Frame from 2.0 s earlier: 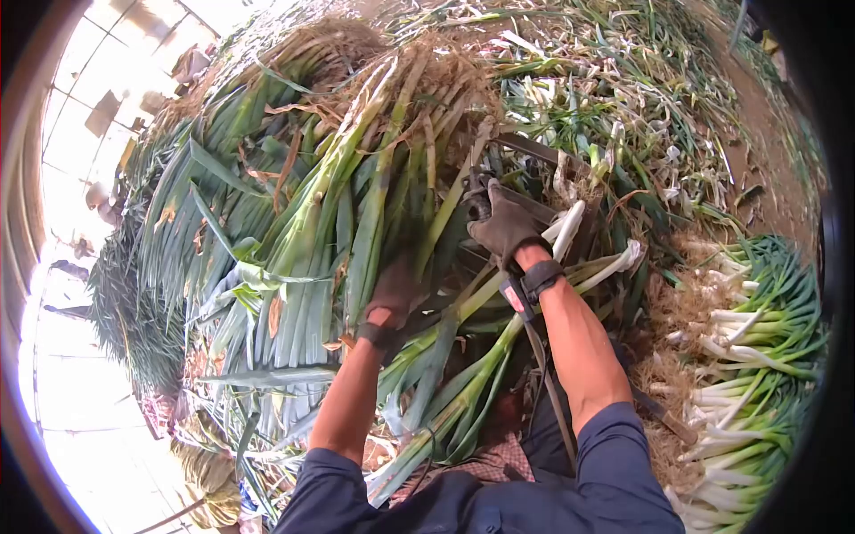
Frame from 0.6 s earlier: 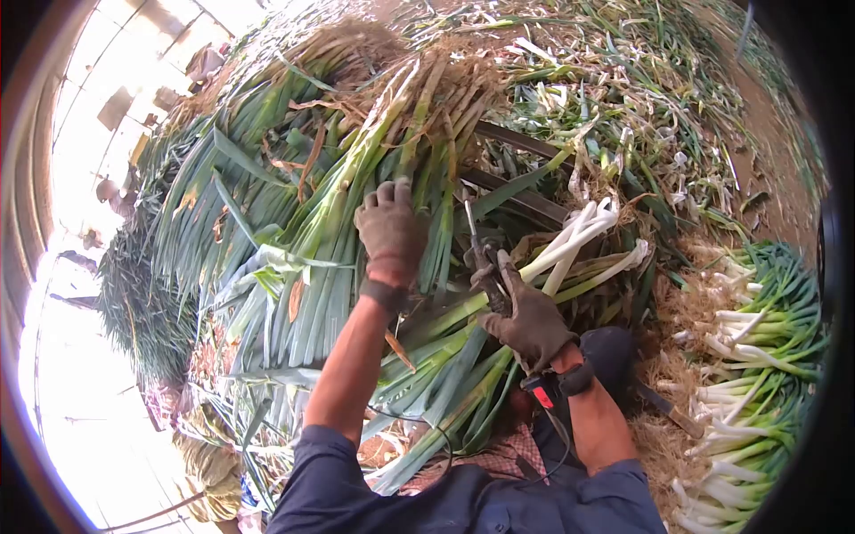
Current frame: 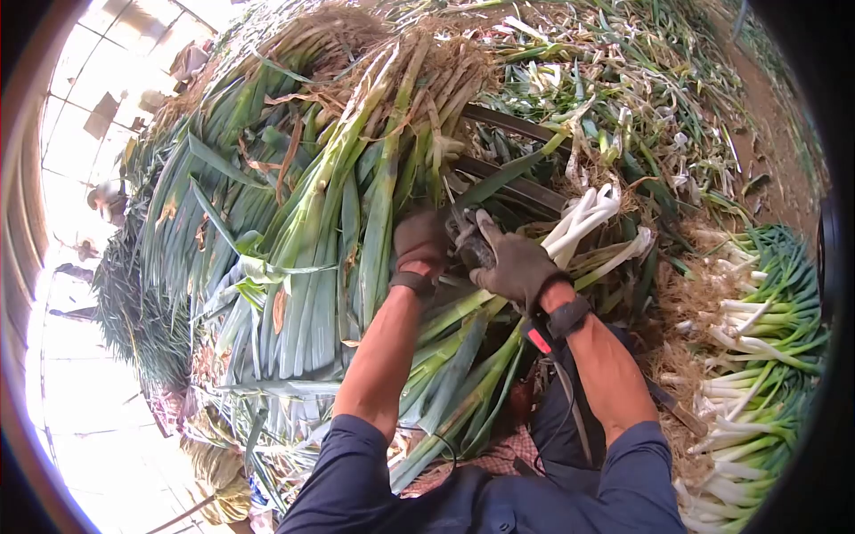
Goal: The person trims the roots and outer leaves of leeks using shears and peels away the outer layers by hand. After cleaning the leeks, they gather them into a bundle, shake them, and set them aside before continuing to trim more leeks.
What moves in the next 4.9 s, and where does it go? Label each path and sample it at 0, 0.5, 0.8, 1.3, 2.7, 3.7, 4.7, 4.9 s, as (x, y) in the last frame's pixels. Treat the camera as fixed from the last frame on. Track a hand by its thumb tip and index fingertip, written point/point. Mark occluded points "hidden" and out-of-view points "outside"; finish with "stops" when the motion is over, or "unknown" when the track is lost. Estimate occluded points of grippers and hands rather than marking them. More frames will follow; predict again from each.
metal-tipped trimming tool with hose: (468, 234) (462, 186) (463, 223) (522, 234) (451, 238) (458, 193) (479, 240) (494, 324)
slender leek: (436, 194) (432, 212) (434, 223) (481, 259) hidden hidden hidden hidden
leek with pale stalk: hidden hidden hidden hidden (404, 149) (424, 169) (429, 224) (432, 234)
left hand: (434, 227)/(428, 211) (431, 245)/(428, 234) (431, 263)/(429, 254) (452, 296)/(454, 284) (408, 178)/(395, 173) (419, 203)/(407, 194) (430, 261)/(425, 250) (429, 261)/(424, 252)
right hand: (480, 274)/(488, 211) (466, 223)/(481, 162) (469, 262)/(482, 195) (517, 266)/(547, 216) (453, 287)/(474, 215) (462, 235)/(478, 178) (473, 280)/(493, 213) (491, 375)/(504, 296)

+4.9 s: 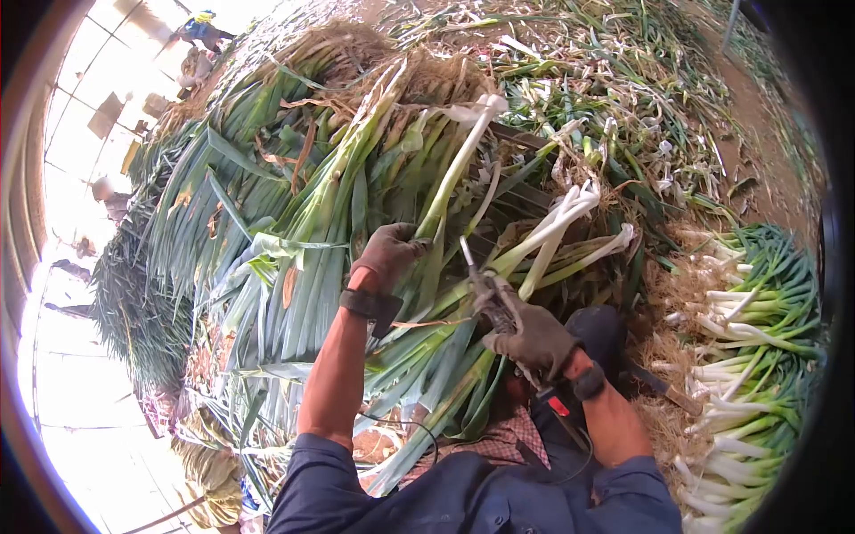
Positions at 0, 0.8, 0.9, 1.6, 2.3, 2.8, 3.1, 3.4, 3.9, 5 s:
metal-tipped trimming tool with hose: (489, 296) (497, 263) (481, 261) (482, 174) (499, 200) (513, 244) (490, 249) (492, 252) (477, 257) (436, 206)
thin leek: hidden (437, 216) (440, 215) (454, 191) (462, 211) (471, 221) hidden hidden hidden hidden
thick leafy leek: hidden hidden hidden hidden (341, 180) (341, 180) (352, 176) (365, 169) (384, 195) (379, 204)
left hand: (430, 243)/(425, 238) (424, 235)/(421, 225) (430, 231)/(427, 222) (455, 207)/(444, 200) (452, 242)/(446, 231) (465, 257)/(469, 243) (346, 177)/(333, 167) (348, 182)/(332, 177) (371, 225)/(355, 202) (371, 224)/(361, 212)
right hand: (487, 343)/(497, 272) (498, 297)/(522, 241) (489, 298)/(508, 241) (488, 196)/(495, 163) (498, 230)/(515, 188) (504, 279)/(528, 223) (485, 287)/(498, 231) (484, 286)/(496, 230) (467, 299)/(477, 238) (424, 238)/(452, 190)

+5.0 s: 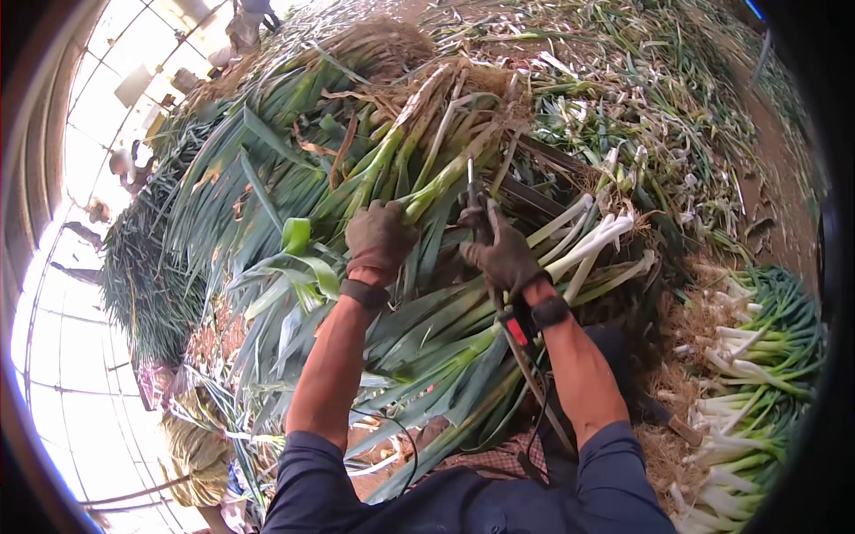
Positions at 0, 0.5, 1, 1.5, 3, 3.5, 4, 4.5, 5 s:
metal-tipped trimming tool with hose: (477, 216) (459, 265) (495, 206) (502, 195) (512, 282) (462, 251) (464, 166) (467, 249) (503, 276)
thick leafy leek: (414, 207) (413, 210) (410, 217) (413, 226) (527, 250) stops
slim white leek: (425, 171) (425, 171) (425, 171) (425, 171) (425, 171) (424, 186) (431, 200) (474, 275) (559, 281)
left hand: (409, 227)/(400, 214) (412, 225)/(400, 212) (414, 238)/(397, 221) (416, 241)/(400, 222) (417, 45)/(421, 44) (412, 222)/(402, 209) (420, 246)/(409, 236) (446, 313)/(439, 308) (380, 187)/(365, 172)
right hand: (463, 247)/(493, 203) (449, 304)/(468, 252) (478, 230)/(507, 192) (493, 216)/(519, 184) (502, 335)/(520, 272) (465, 291)/(480, 228) (464, 195)/(482, 147) (471, 286)/(488, 223) (499, 331)/(518, 268)

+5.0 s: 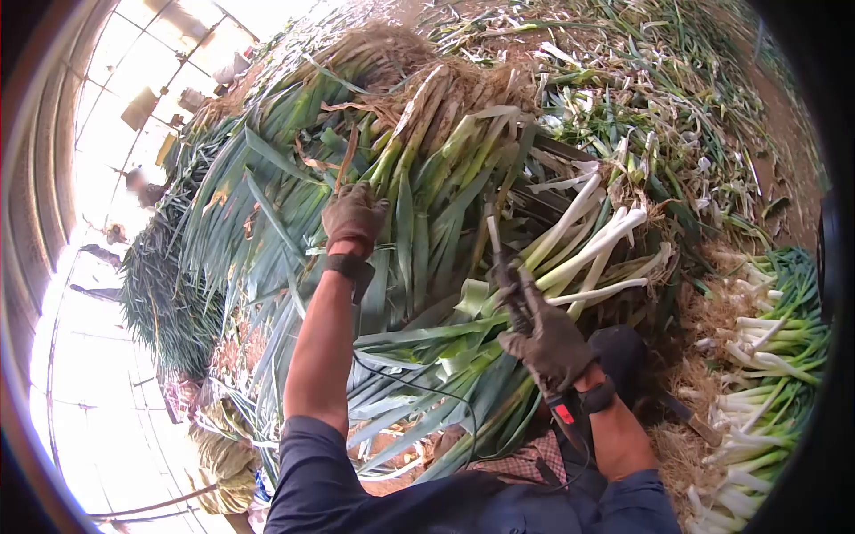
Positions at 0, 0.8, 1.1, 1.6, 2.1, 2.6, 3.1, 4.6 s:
metal-tipped trimming tool with hose: (510, 283) (428, 267) (440, 189) (451, 219) (436, 286) (456, 159) (476, 276) (508, 272)
thick white-stemmed leeks: (385, 167) (391, 187) (394, 185) (398, 187) (402, 198) (404, 190) (409, 180) (538, 252)
left hand: (382, 199)/(367, 185) (389, 222)/(381, 207) (396, 226)/(382, 210) (398, 226)/(378, 208) (403, 236)/(383, 213) (408, 240)/(388, 225) (405, 208)/(388, 207) (465, 271)/(461, 264)
right hand: (508, 339)/(526, 273) (429, 310)/(442, 249) (435, 222)/(458, 168) (446, 256)/(461, 197) (437, 318)/(455, 251) (447, 192)/(473, 144) (477, 330)/(490, 256) (504, 313)/(528, 251)

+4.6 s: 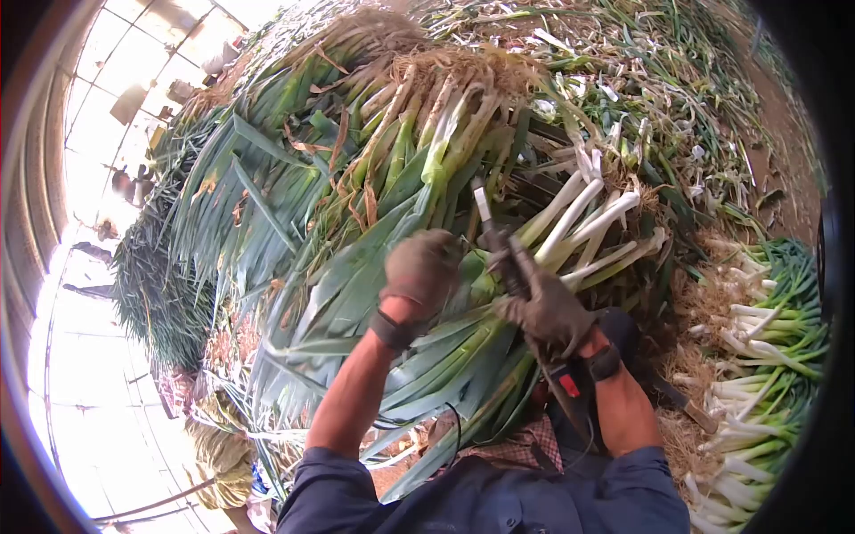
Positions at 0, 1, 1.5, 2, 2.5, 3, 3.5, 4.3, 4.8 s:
metal-tipped trimming tool with hose: (501, 254) (501, 170) (511, 163) (529, 272) (538, 273) (500, 289) (508, 292) (528, 254) (552, 256)
leek with loose white skin: (448, 174) (446, 191) (453, 195) (454, 231) (499, 273) (501, 258) stops
wispy green weed: hidden hidden hidden (351, 219) (351, 219) (334, 222) (359, 93) hidden hidden
left hand: (457, 253)/(453, 246) (431, 212)/(433, 197) (447, 214)/(439, 203) (456, 255)/(445, 244) (487, 300)/(477, 280) (338, 232)/(328, 230) (290, 47)/(307, 38) (477, 226)/(462, 197) (489, 221)/(480, 224)
right hand: (497, 296)/(522, 232) (493, 194)/(518, 155) (503, 188)/(526, 150) (522, 327)/(544, 256) (531, 311)/(556, 247) (504, 340)/(519, 271) (513, 344)/(526, 273) (526, 297)/(549, 229) (549, 295)/(571, 240)

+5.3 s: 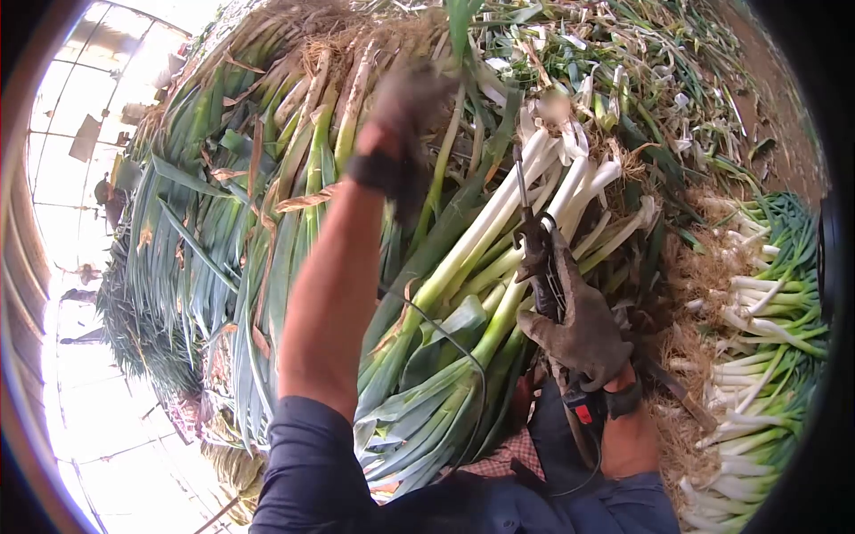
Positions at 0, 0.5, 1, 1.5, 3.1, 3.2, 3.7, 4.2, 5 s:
metal-tipped trimming tool with hose: (537, 256) (536, 267) (650, 258) (574, 272) hidden hidden hidden hidden hidden
bundle of peeled leeks: (481, 280) (481, 280) (481, 280) (481, 280) (482, 284) (487, 284) (497, 279) (496, 279) (499, 267)
left hand: (448, 89)/(441, 73) (471, 200)/(470, 203) (462, 109)/(457, 99) (493, 204)/(474, 207) (457, 239)/(455, 223) (471, 224)/(464, 212) (520, 206)/(506, 188) (539, 247)/(494, 175) (538, 243)/(502, 179)
right hand: (526, 314)/(559, 229) (530, 321)/(565, 232) (617, 314)/(658, 238) (583, 317)/(599, 233) (584, 257)/(584, 244) (598, 259)/(590, 247) (571, 234)/(551, 228) (601, 220)/(589, 224) (578, 282)/(583, 285)

